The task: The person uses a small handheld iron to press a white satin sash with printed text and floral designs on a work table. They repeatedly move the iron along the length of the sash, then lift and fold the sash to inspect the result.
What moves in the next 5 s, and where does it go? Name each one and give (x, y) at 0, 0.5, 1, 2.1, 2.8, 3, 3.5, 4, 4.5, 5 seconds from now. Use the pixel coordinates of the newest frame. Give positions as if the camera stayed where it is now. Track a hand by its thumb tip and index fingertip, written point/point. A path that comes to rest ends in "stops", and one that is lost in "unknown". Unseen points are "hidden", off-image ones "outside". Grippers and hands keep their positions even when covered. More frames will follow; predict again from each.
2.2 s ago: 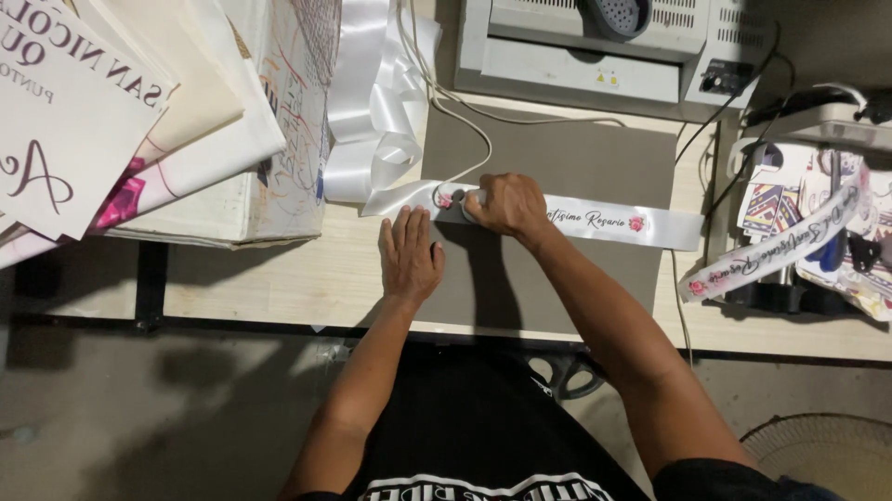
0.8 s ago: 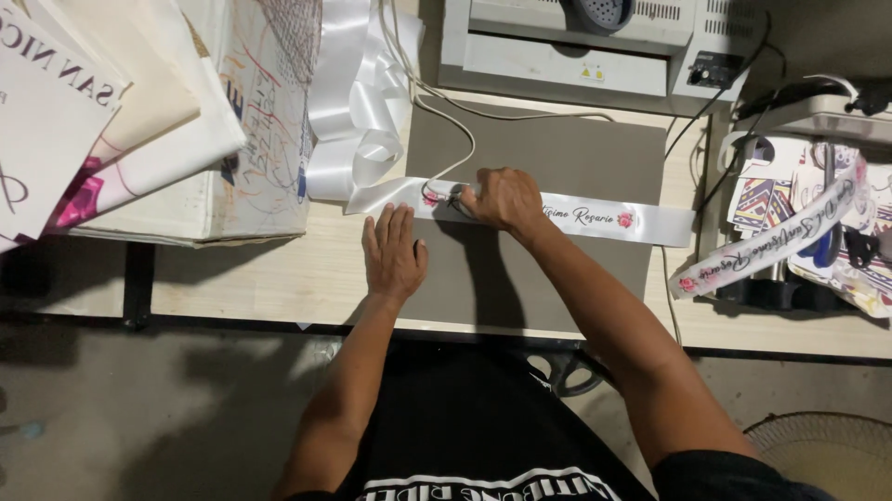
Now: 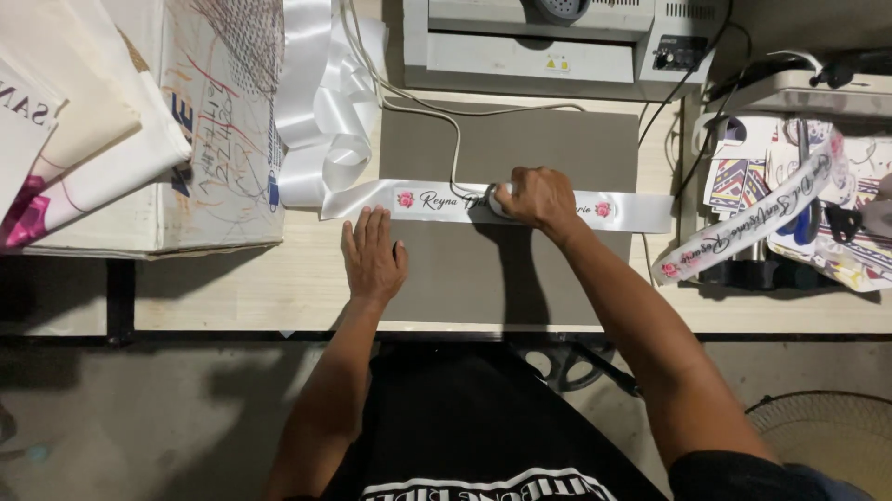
white and red mini iron: (505, 200) (498, 202) (476, 202) (498, 202) (525, 204) (531, 205) (558, 202) (571, 205) (578, 207) (579, 206)
right hand: (501, 189)/(519, 191) (491, 191)/(509, 192) (467, 190)/(486, 192) (493, 189)/(512, 192) (519, 193)/(536, 198) (526, 192)/(542, 196) (555, 188)/(573, 197) (566, 197)/(583, 200) (575, 197)/(592, 201) (577, 197)/(594, 200)

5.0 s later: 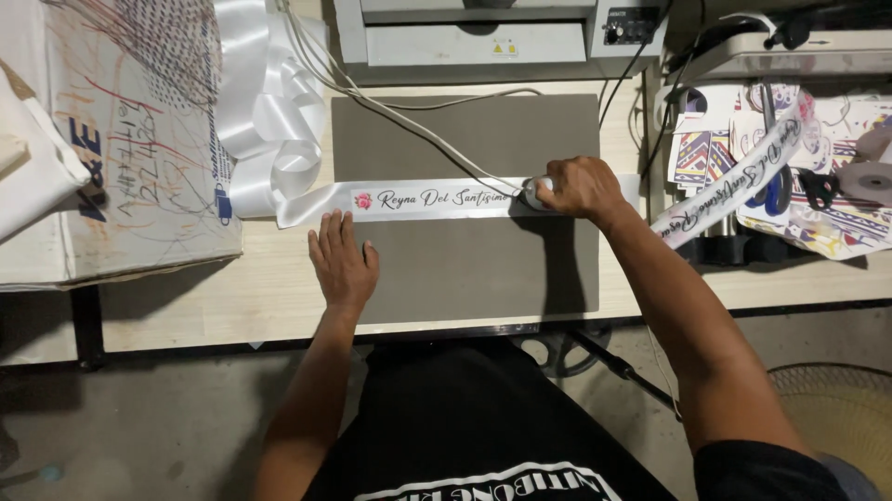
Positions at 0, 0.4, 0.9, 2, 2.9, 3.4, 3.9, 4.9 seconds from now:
white and red mini iron: (544, 192) (541, 192) (542, 192) (507, 195) (468, 196) (446, 198) (421, 199) (375, 200)
right hand: (539, 184)/(559, 185) (540, 184)/(561, 189) (539, 182)/(557, 184) (500, 184)/(520, 185) (455, 183)/(475, 185) (432, 187)/(453, 189) (403, 189)/(427, 191) (354, 190)/(379, 190)

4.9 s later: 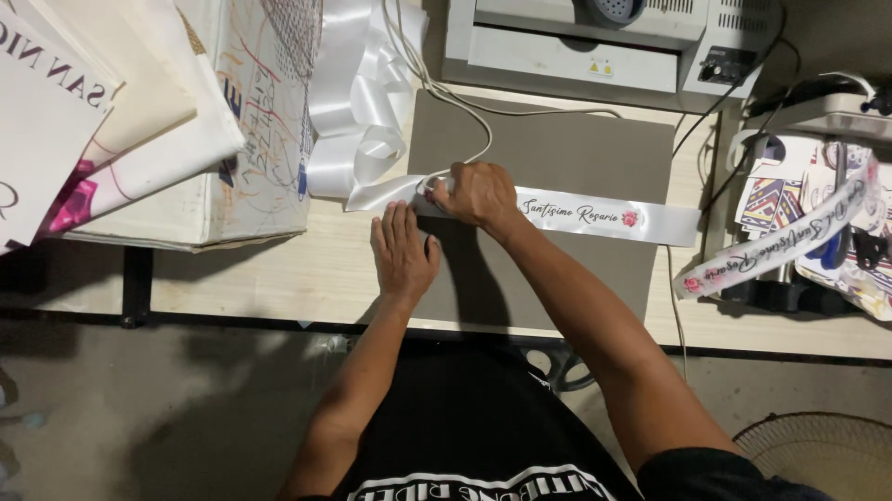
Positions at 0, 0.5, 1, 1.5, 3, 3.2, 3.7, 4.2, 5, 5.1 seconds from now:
white and red mini iron: (450, 195) (427, 193) (482, 198) (555, 149) outside outside outside stops
right hand: (438, 182)/(460, 186) (414, 180)/(436, 182) (473, 187)/(493, 191) (551, 132)/(576, 132) outside outside (520, 172)/(523, 169) (440, 241)/(442, 204) (443, 247)/(445, 242) (435, 233)/(438, 225)

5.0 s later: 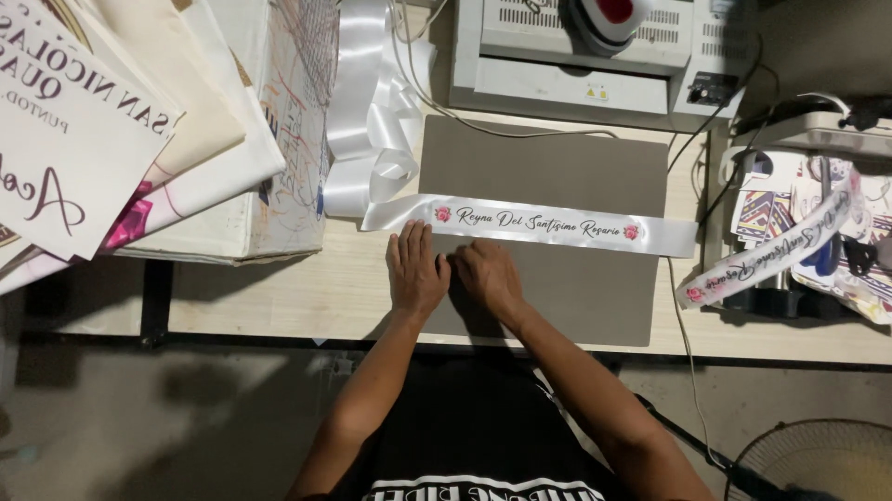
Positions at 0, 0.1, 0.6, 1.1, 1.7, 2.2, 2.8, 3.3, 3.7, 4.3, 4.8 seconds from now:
translucent transfer film strip: hidden hidden hidden hidden hidden (537, 226) (538, 227) (538, 226) (537, 227) (474, 210) (487, 210)
right hand: (458, 262)/(459, 256) (450, 249)/(452, 241) (435, 228)/(439, 226) (431, 230)/(438, 227) (432, 227)/(440, 226) (442, 224)/(449, 220) (448, 221)/(454, 219) (455, 216)/(460, 217) (468, 213)/(472, 217) (487, 211)/(492, 215) (505, 210)/(509, 214)

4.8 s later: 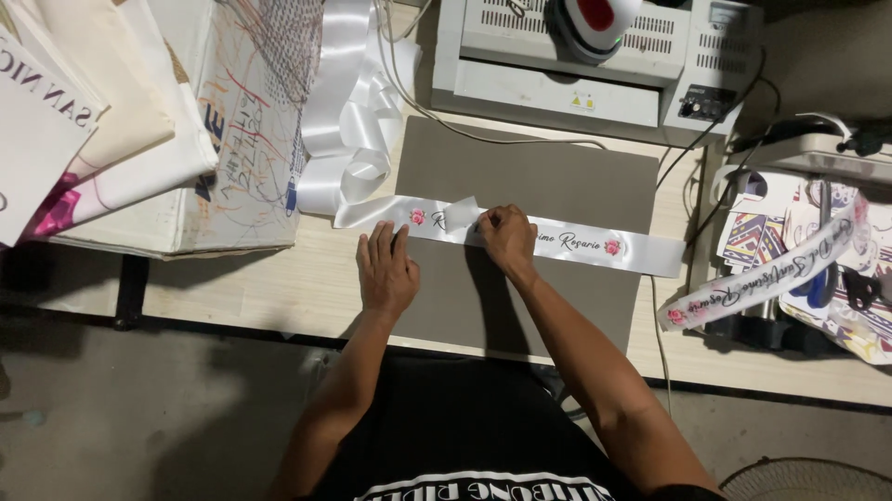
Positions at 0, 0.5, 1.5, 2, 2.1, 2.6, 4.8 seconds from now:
translucent transfer film strip: (464, 214) (491, 216) (559, 232) (577, 239) (581, 239) (599, 243) outside
left hand: (406, 257)/(401, 226) (408, 257)/(404, 225) (413, 259)/(411, 227) (414, 258)/(413, 227) (414, 258)/(413, 227) (413, 259)/(412, 228) (496, 274)/(491, 231)
right hand: (482, 216)/(487, 219) (515, 217)/(519, 221) (607, 242)/(608, 249) (631, 253)/(630, 256) (636, 255)/(636, 258) (661, 258)/(656, 259) outside

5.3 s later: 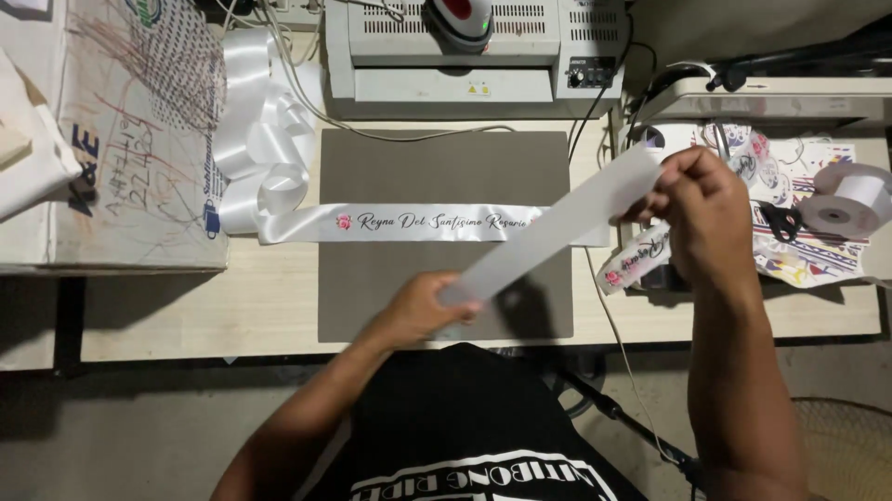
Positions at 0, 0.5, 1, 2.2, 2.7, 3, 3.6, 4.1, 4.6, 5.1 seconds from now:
printed white satin sash: (440, 223) (440, 223) (440, 223) (442, 230) (445, 221) (462, 163) (464, 81) (464, 77) (460, 80) (457, 96)
translucent transfer film strip: (555, 231) (505, 254) (457, 293) (445, 307) stops
left hand: (478, 310)/(478, 298) (383, 285)/(382, 283) (361, 295)/(354, 286) (317, 231)/(299, 232) (300, 222)/(292, 226) (242, 180)/(239, 158) (172, 95)/(171, 69) (177, 90)/(168, 63) (177, 91)/(173, 66) (186, 103)/(178, 79)
right hand: (658, 179)/(652, 183) (657, 218)/(649, 218) (583, 290)/(576, 297) (575, 231)/(587, 232) (592, 214)/(612, 193) (658, 177)/(683, 149) (726, 101)/(757, 69) (723, 100)/(753, 69) (714, 104)/(745, 73) (702, 121)/(729, 92)

